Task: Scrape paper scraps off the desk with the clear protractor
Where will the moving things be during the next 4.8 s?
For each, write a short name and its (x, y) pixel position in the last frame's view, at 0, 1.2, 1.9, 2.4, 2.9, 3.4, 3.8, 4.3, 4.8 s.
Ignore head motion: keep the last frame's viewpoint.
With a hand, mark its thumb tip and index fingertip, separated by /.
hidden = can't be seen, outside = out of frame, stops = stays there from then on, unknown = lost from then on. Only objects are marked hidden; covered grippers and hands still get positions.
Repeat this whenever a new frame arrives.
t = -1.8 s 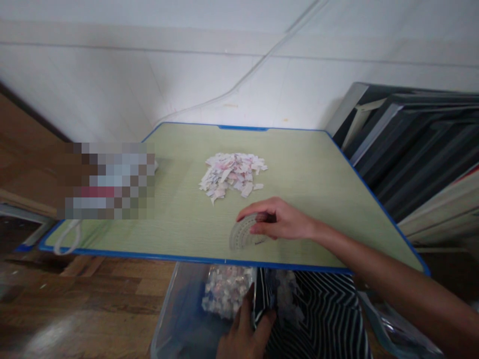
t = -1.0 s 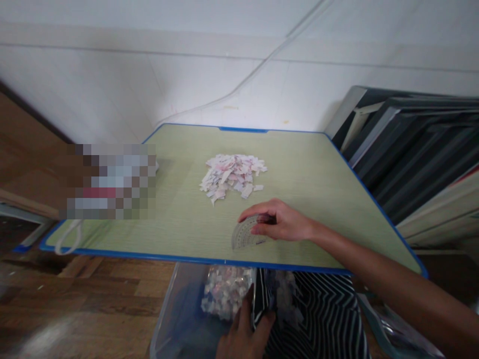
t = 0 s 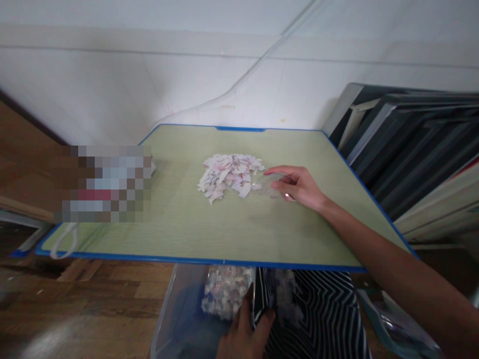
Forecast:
clear plastic protractor: (271, 186) (280, 184) (283, 193) (276, 197) (277, 191) (271, 191) (279, 191) (268, 195) (283, 212)
oblong white paper scrap: (256, 186) (260, 194) (266, 207) stops
left hand: (249, 353)/(273, 312) (249, 354)/(272, 314) outside/(272, 314) outside/(271, 314) outside/(272, 314) outside/(271, 314) outside/(272, 314) outside/(271, 315) outside/(272, 314)
right hand: (269, 185)/(261, 176) (277, 181)/(270, 175) (279, 193)/(269, 186) (274, 194)/(265, 187) (275, 191)/(267, 185) (271, 188)/(262, 181) (276, 189)/(268, 184) (268, 193)/(259, 186) (280, 208)/(269, 205)

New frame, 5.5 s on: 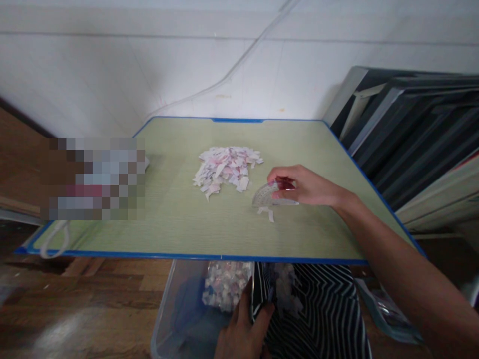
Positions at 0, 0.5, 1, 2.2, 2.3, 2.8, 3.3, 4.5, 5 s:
clear plastic protractor: (271, 197) (295, 241) (288, 212) (250, 201) (242, 208) (226, 243) (238, 209) (265, 193) (286, 215)
oblong white paper scrap: (264, 210) (288, 260) hidden hidden hidden hidden hidden hidden hidden
left hand: (245, 354)/(270, 306) (245, 357)/(269, 307) (245, 353)/(271, 306) (248, 349)/(272, 304) (248, 348)/(273, 304) (251, 338)/(273, 305) (249, 342)/(274, 306) (248, 347)/(274, 305) (251, 349)/(273, 305)
right hand: (272, 197)/(274, 191) (294, 242)/(301, 229) (285, 209)/(276, 196) (249, 198)/(240, 188) (243, 206)/(231, 197) (230, 243)/(214, 232) (241, 205)/(226, 194) (261, 189)/(249, 184) (283, 210)/(271, 211)

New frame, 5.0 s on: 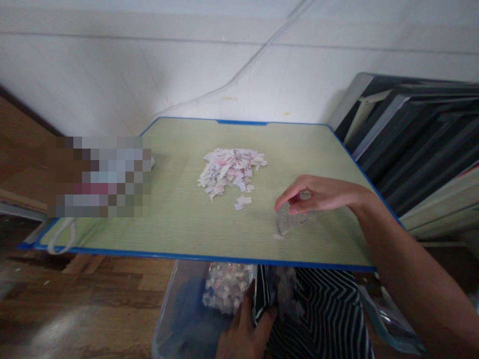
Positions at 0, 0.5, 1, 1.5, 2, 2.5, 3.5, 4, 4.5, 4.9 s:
clear plastic protractor: (290, 218) (312, 239) (271, 183) (303, 223) (309, 236) (274, 197) (289, 193) (301, 228) (289, 192) (295, 219)
wide white paper scrap: (244, 200) (244, 200) (244, 200) (244, 200) (244, 200) (244, 200) (244, 200) (291, 249) hidden hidden
right hand: (286, 213)/(275, 214) (307, 238)/(292, 239) (270, 180)/(261, 172) (299, 219)/(286, 221) (307, 238)/(291, 238) (271, 192)/(259, 186) (289, 189)/(275, 187) (297, 223)/(284, 223) (284, 189)/(270, 181) (291, 218)/(277, 216)

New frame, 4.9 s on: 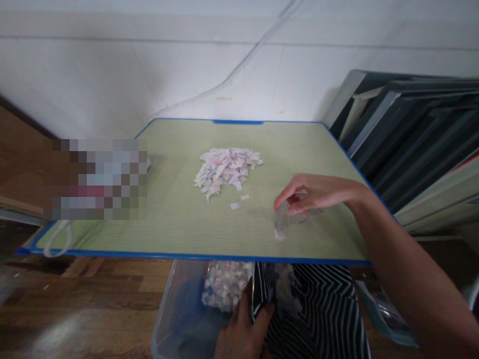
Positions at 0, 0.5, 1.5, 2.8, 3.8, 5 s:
clear plastic protractor: (290, 216) (301, 231) (304, 233) (257, 202) (254, 201) (258, 196)
right hand: (286, 215)/(273, 214) (294, 229)/(278, 227) (304, 237)/(290, 239) (256, 200)/(244, 193) (254, 197)/(241, 190) (256, 193)/(249, 187)

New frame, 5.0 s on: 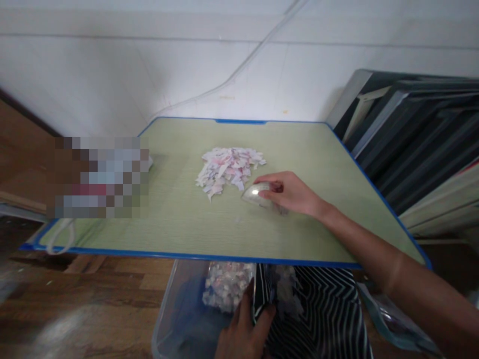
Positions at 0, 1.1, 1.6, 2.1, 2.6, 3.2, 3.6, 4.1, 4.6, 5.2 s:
clear plastic protractor: (260, 196) (261, 191) (264, 193) (286, 208) (314, 246) (268, 179) (263, 185) (253, 197) (230, 203) (223, 232)
pale lilac paper scrap: (239, 185) (239, 185) (246, 200) (269, 224) (312, 272) hidden hidden hidden hidden hidden
pinkish paper scrap: hidden hidden hidden hidden hidden hidden hidden (223, 206) (217, 215) (207, 252)
right hand: (258, 193)/(251, 187) (256, 185)/(250, 178) (263, 190)/(255, 185) (280, 206)/(268, 205) (307, 245)/(296, 249) (266, 175)/(263, 167) (259, 181)/(254, 174) (249, 193)/(241, 186) (235, 205)/(226, 190) (227, 234)/(214, 220)

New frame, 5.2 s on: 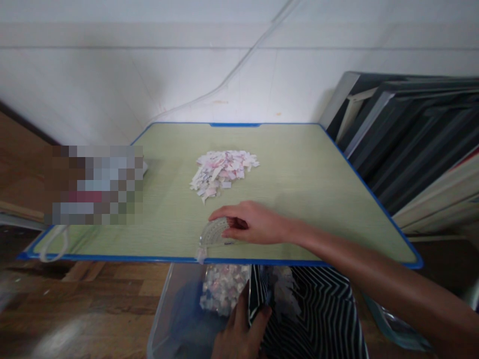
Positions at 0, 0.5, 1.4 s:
clear plastic protractor: (216, 234) (214, 246) (236, 197)
left hand: (241, 353)/(267, 309) (244, 352)/(268, 308) (246, 345)/(271, 306)
right hand: (220, 236)/(208, 223) (218, 251)/(202, 234) (238, 194)/(228, 187)

